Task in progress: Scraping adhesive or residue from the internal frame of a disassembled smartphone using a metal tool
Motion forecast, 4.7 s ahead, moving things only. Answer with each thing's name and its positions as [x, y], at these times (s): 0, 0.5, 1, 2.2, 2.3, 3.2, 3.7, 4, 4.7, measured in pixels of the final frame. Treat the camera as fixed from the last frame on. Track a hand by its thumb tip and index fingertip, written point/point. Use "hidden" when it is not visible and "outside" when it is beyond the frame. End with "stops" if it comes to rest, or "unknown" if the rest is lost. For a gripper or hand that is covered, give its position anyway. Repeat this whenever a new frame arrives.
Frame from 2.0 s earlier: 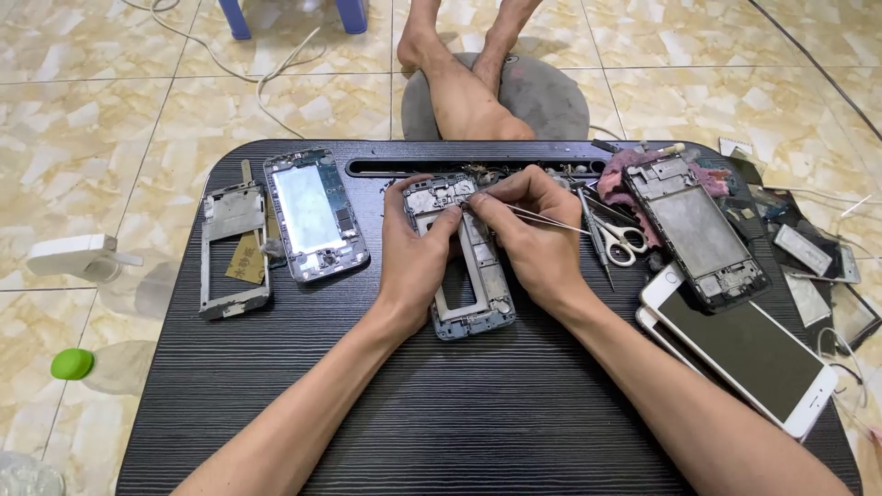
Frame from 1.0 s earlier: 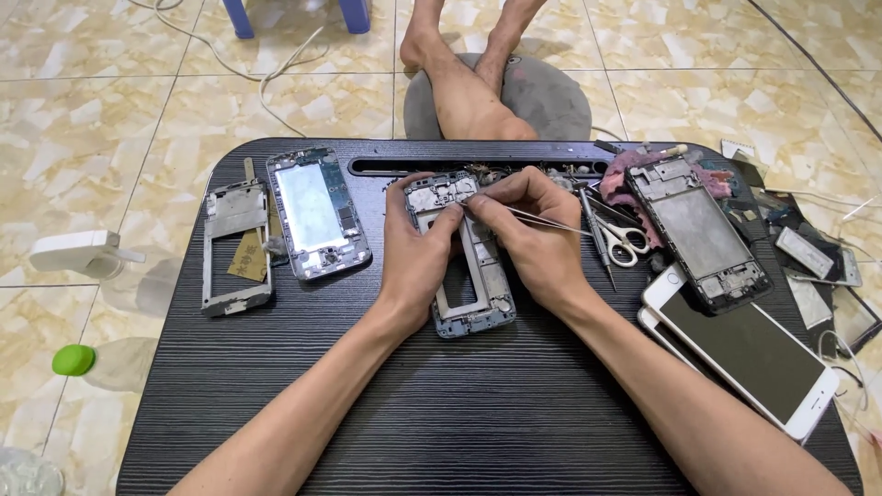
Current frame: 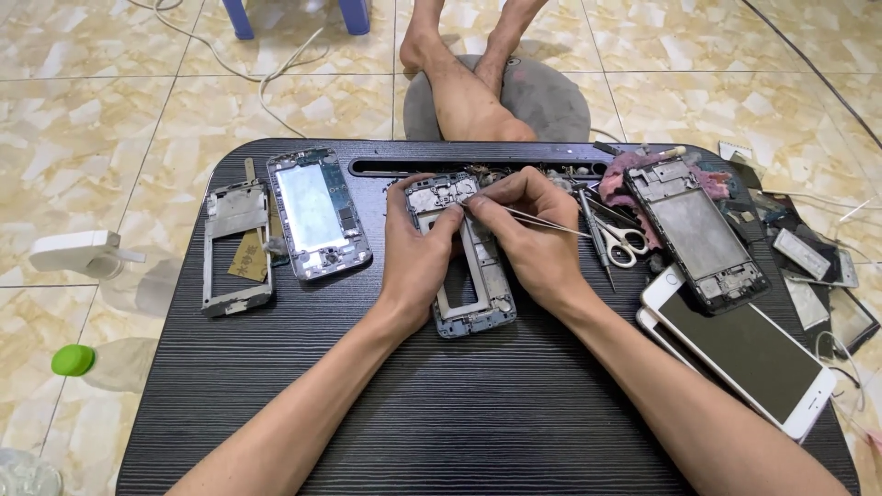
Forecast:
grey-blue smartphone midframe: [460, 256] [461, 254] [461, 253] [456, 243] stops
left hand: [455, 214]/[430, 181] [455, 213]/[431, 180] [453, 212]/[429, 179] [454, 199]/[424, 166] [452, 200]/[424, 167] [451, 201]/[426, 167] [450, 201]/[424, 166] [451, 201]/[425, 161] [458, 195]/[448, 185]
right hand: [475, 203]/[487, 206] [475, 204]/[487, 205] [475, 203]/[489, 202] [470, 190]/[476, 199] stops

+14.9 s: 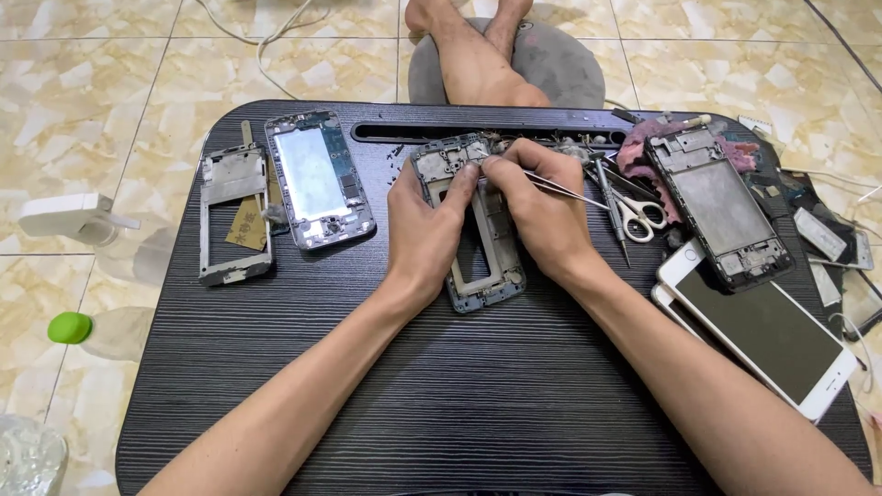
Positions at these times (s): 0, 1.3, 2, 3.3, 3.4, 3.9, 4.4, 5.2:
grey-blue smartphone midframe: [469, 223] [465, 215] [467, 212] [466, 219] [464, 221] [453, 231] stops
metal tweezers: [546, 182] [547, 184] [527, 191] [552, 155] [552, 156] [554, 175] stops
left hand: [475, 168]/[462, 156] [466, 170]/[450, 147] [470, 167]/[453, 146] [471, 167]/[455, 141] [473, 166]/[446, 139] [481, 180]/[457, 138] [481, 179]/[446, 142] [485, 184]/[446, 144]
right hand: [484, 163]/[489, 191] [520, 148]/[507, 129] [486, 173]/[501, 159] [566, 110]/[515, 132] [571, 108]/[510, 130] [508, 170]/[507, 152] [498, 169]/[501, 179] [500, 177]/[508, 176]

